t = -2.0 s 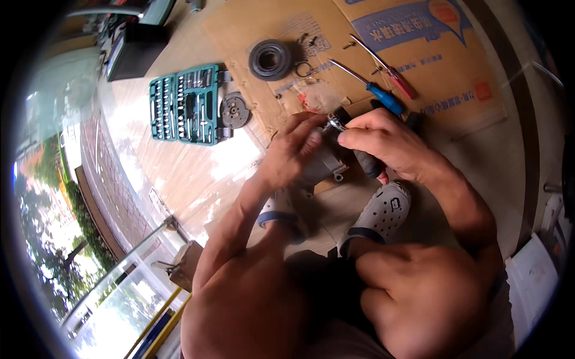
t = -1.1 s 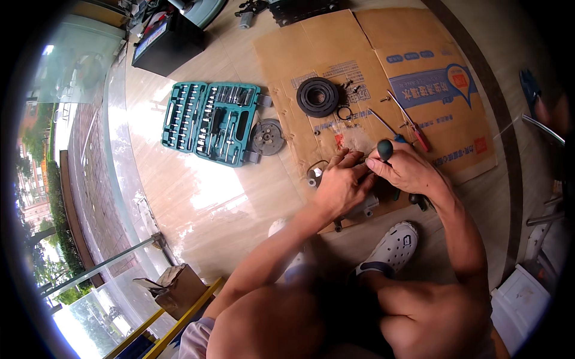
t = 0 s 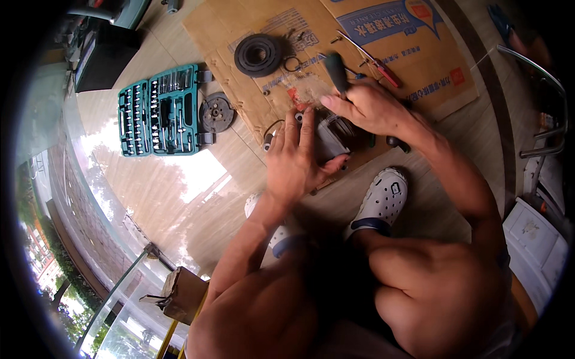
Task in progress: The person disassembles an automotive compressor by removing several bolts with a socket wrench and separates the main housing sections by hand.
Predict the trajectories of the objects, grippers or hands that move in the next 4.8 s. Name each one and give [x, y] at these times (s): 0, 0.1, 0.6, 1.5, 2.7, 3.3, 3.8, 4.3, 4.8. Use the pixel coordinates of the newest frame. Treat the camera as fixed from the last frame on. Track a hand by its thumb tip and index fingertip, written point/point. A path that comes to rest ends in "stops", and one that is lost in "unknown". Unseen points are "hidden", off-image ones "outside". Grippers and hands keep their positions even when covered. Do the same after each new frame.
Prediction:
ratchet socket wrench with dark green handle: [340, 83] [312, 73] [318, 71] [366, 151] [314, 63] [305, 64] [338, 101] [357, 124] [341, 107]
right hand: [326, 107]/[332, 104] [319, 103]/[325, 100] [322, 104]/[322, 98] [341, 149]/[339, 139] [307, 79]/[302, 66] [305, 89]/[302, 75] [318, 102]/[316, 87] [330, 125]/[329, 109] [324, 113]/[323, 98]

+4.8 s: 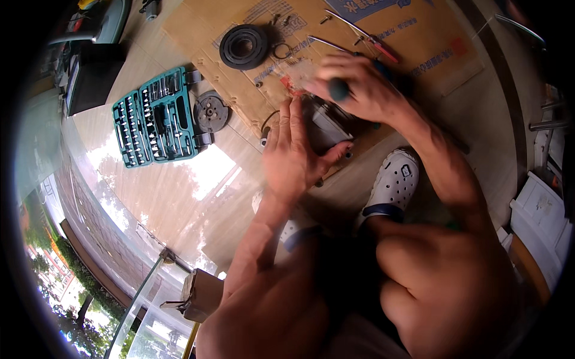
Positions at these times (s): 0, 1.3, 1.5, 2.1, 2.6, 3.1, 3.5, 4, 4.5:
ratchet socket wrench with dark green handle: [336, 91] [291, 53] [356, 108] [357, 74] [334, 59] [302, 59] [371, 120] [291, 59] [370, 109]
right hand: [318, 99]/[314, 83] [308, 77]/[307, 63] [331, 116]/[330, 99] [322, 110]/[322, 93] [332, 122]/[332, 104] [299, 74]/[304, 61] [336, 136]/[338, 116] [316, 81]/[318, 66] [346, 110]/[349, 97]

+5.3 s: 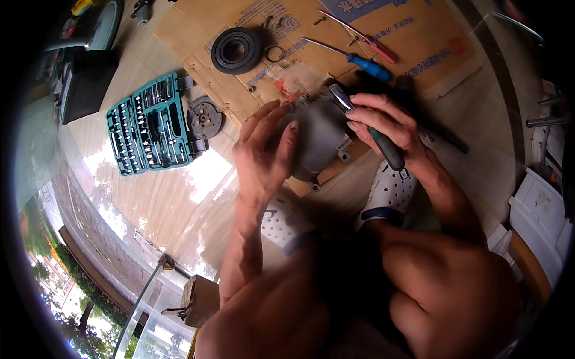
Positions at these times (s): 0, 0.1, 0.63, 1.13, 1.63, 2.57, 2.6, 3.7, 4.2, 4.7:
ratchet socket wrench with dark green handle: [368, 127] [365, 127] [371, 133] [373, 131] [405, 114] [358, 165] [356, 164] [357, 157] stops
left hand: [292, 125]/[280, 107] [309, 119]/[300, 101] [323, 118]/[315, 100] [320, 118]/[311, 104] [326, 116]/[319, 102] [324, 107]/[322, 101] [323, 107]/[322, 101] [333, 119]/[324, 107] [334, 112]/[319, 103] [325, 113]/[312, 102]
right hand: [357, 127]/[354, 114] [358, 123]/[352, 114] [352, 129]/[353, 113] [347, 122]/[353, 108] [372, 124]/[375, 108] [359, 171]/[348, 164] [358, 170]/[347, 164] [363, 167]/[348, 153] [363, 170]/[351, 154] [361, 168]/[347, 155]

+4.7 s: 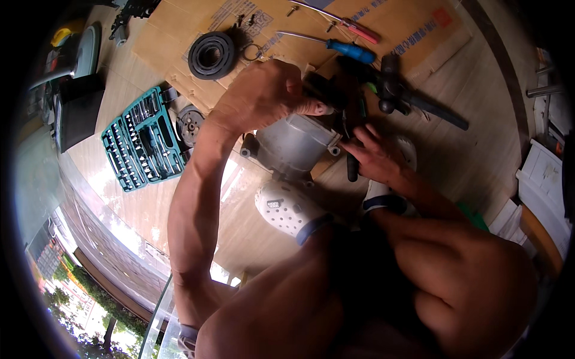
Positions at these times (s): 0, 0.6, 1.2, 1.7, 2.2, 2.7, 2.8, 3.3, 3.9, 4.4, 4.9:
left hand: [311, 106]/[299, 96] [328, 111]/[307, 103] [330, 118]/[303, 103] [332, 111]/[307, 102] [328, 114]/[307, 103] [328, 105]/[310, 105] [330, 105]/[309, 104] [327, 111]/[304, 103] [327, 108]/[307, 103] [322, 111]/[297, 110] [324, 103]/[310, 101]

